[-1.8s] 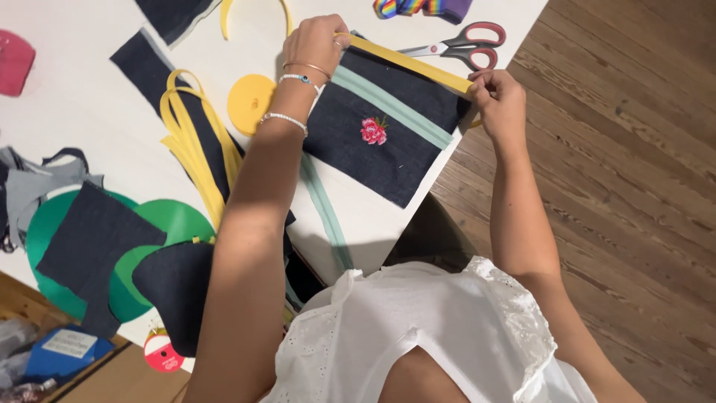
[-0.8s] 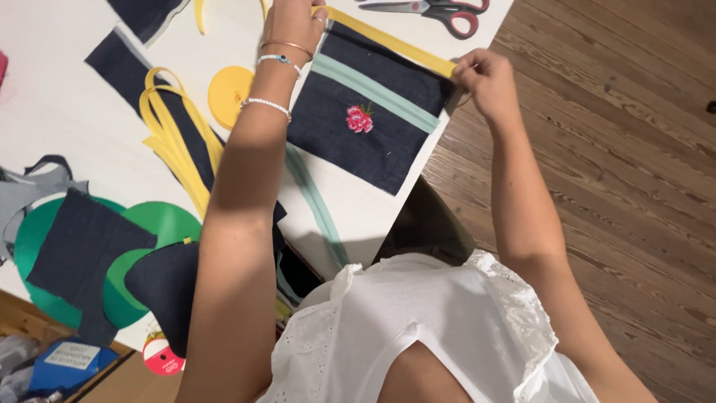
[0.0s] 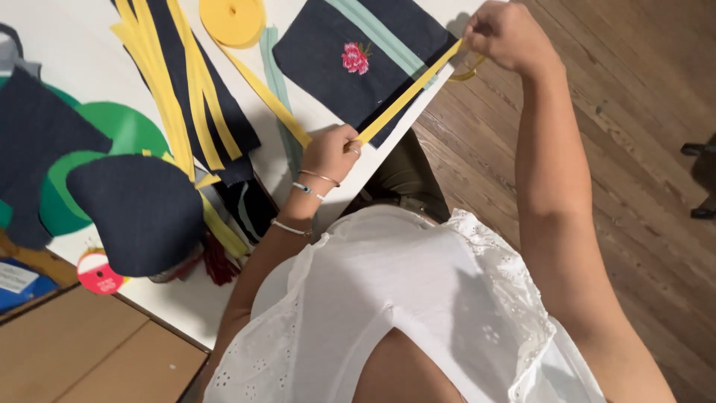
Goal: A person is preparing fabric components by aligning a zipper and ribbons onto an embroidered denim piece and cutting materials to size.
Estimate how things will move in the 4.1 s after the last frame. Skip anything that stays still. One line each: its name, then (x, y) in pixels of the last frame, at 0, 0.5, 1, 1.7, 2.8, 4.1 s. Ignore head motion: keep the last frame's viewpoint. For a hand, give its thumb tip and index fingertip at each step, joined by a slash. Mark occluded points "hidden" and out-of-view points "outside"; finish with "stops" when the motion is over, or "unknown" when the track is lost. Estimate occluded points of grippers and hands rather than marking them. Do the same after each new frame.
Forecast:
yellow ribbon strip: (409, 93) (413, 93) (414, 95) (419, 98) (418, 96) (394, 146)
left hand: (351, 142)/(349, 147) (362, 148)/(363, 152) (365, 143)/(364, 148) (367, 151)/(372, 149) (371, 149)/(373, 149) (383, 147)/(387, 153)
right hand: (472, 37)/(473, 40) (464, 36)/(462, 35) (470, 42)/(466, 43) (467, 44)/(469, 47) (468, 39)/(467, 41) (398, 141)/(402, 142)

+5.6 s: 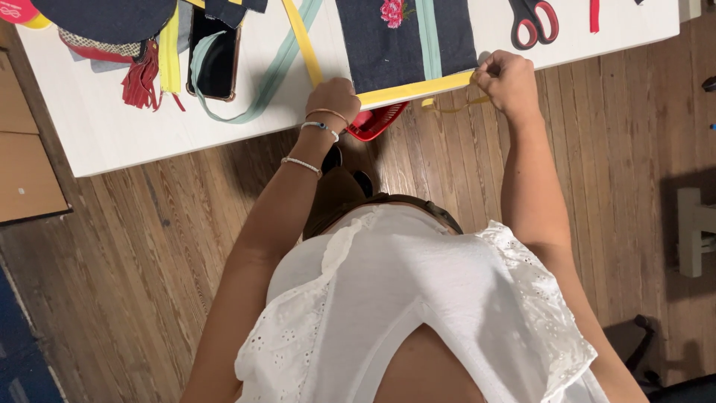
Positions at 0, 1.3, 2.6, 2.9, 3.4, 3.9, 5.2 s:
yellow ribbon strip: (415, 90) (417, 89) (418, 89) (417, 88) (417, 88) (417, 88) (396, 58)
left hand: (346, 99)/(348, 108) (351, 95)/(348, 106) (352, 96)/(349, 104) (351, 95)/(349, 105) (351, 95)/(349, 105) (351, 95)/(349, 105) outside

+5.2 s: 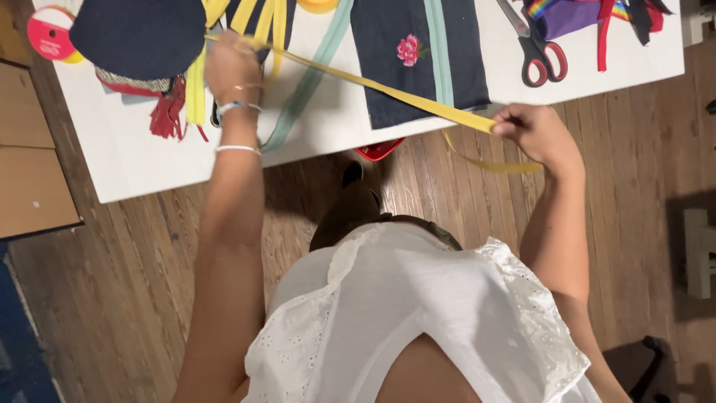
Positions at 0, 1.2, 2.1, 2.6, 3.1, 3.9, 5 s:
yellow ribbon strip: (414, 101) outside outside outside outside outside (437, 14)
left hand: (249, 45)/(243, 45) (359, 11)/(357, 20) (338, 4)/(331, 8) (347, 1)/(333, 7) (349, 4)/(333, 5) (341, 4)/(331, 11) (425, 19)/(426, 25)
right hand: (491, 129)/(489, 130) outside outside outside outside outside (429, 13)/outside

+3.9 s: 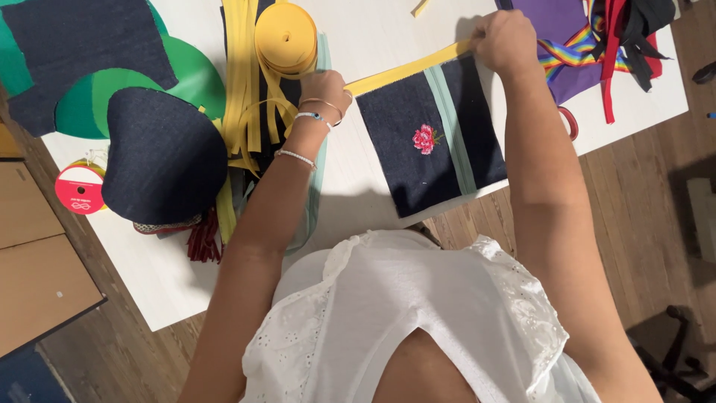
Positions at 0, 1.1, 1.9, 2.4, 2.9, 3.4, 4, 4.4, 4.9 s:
yellow ribbon strip: (407, 69) (459, 136) (493, 131) (500, 114) (501, 113) (499, 113) (518, 114) (486, 117) (473, 72)
left hand: (342, 90)/(334, 102) (445, 135)/(445, 137) (468, 85)/(466, 84) (477, 55)/(469, 51) (477, 52)/(472, 50) (475, 51)/(472, 48) (503, 105)/(503, 103) (488, 123)/(482, 121) (465, 49)/(464, 52)
right hand: (472, 41)/(479, 38) (456, 148)/(463, 131) (525, 178)/(523, 184) (525, 177)/(522, 181) (525, 175)/(523, 183) (523, 175)/(523, 183) (529, 131)/(541, 110) (501, 125)/(501, 129) (484, 93)/(485, 99)

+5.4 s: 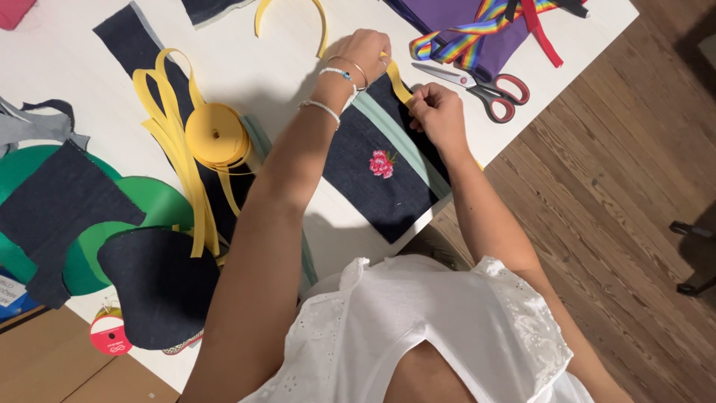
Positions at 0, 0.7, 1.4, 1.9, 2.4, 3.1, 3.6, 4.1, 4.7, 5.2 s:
yellow ribbon strip: (398, 85) (476, 157) (473, 158) (407, 187) (407, 179) (356, 172) (343, 233) (449, 254) (523, 246) (498, 274)
red and gray scissors: (479, 87) (479, 87) (479, 87) (483, 97) (462, 194) (442, 183) (481, 96) stops
left hand: (382, 58)/(385, 61) (450, 148)/(456, 158) (440, 156)/(441, 159) (363, 171)/(378, 170) (405, 233)/(392, 153) (343, 233)/(335, 160) (319, 221)/(327, 203) (440, 284)/(445, 282) (502, 289)/(503, 299) (510, 269)/(521, 264)
right hand: (414, 103)/(417, 105) (498, 156)/(498, 165) (507, 150)/(507, 155) (506, 126)/(502, 89) (484, 234)/(461, 201) (446, 204)/(429, 184) (412, 205)/(406, 131) (448, 236)/(428, 226) (551, 220)/(530, 211) (505, 266)/(497, 271)

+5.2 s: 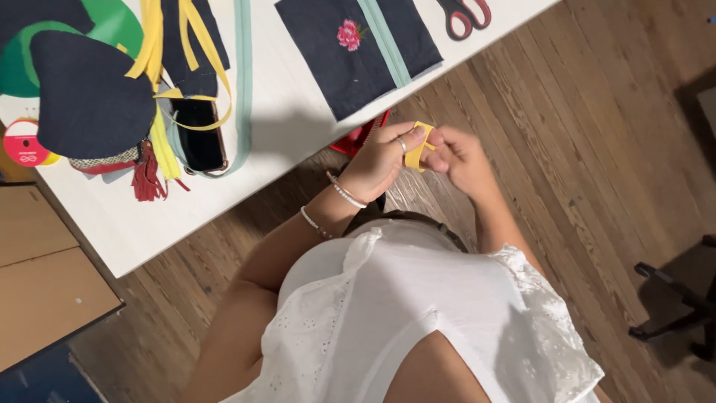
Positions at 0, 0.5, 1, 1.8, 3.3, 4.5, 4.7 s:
yellow ribbon strip: (417, 146) (433, 142) (398, 149) (383, 147) (401, 151) (384, 104) (373, 85)
left hand: (426, 130)/(440, 137) (406, 156)/(420, 160) (393, 138)/(415, 138) (360, 142)/(389, 107) (393, 123)/(414, 113) (384, 106)/(382, 109) (374, 89)/(369, 95)
right hand: (427, 143)/(419, 148) (447, 145)/(437, 118) (396, 156)/(393, 150) (397, 206)/(385, 188) (416, 197)/(401, 195) (386, 113)/(382, 100) (363, 105)/(367, 86)

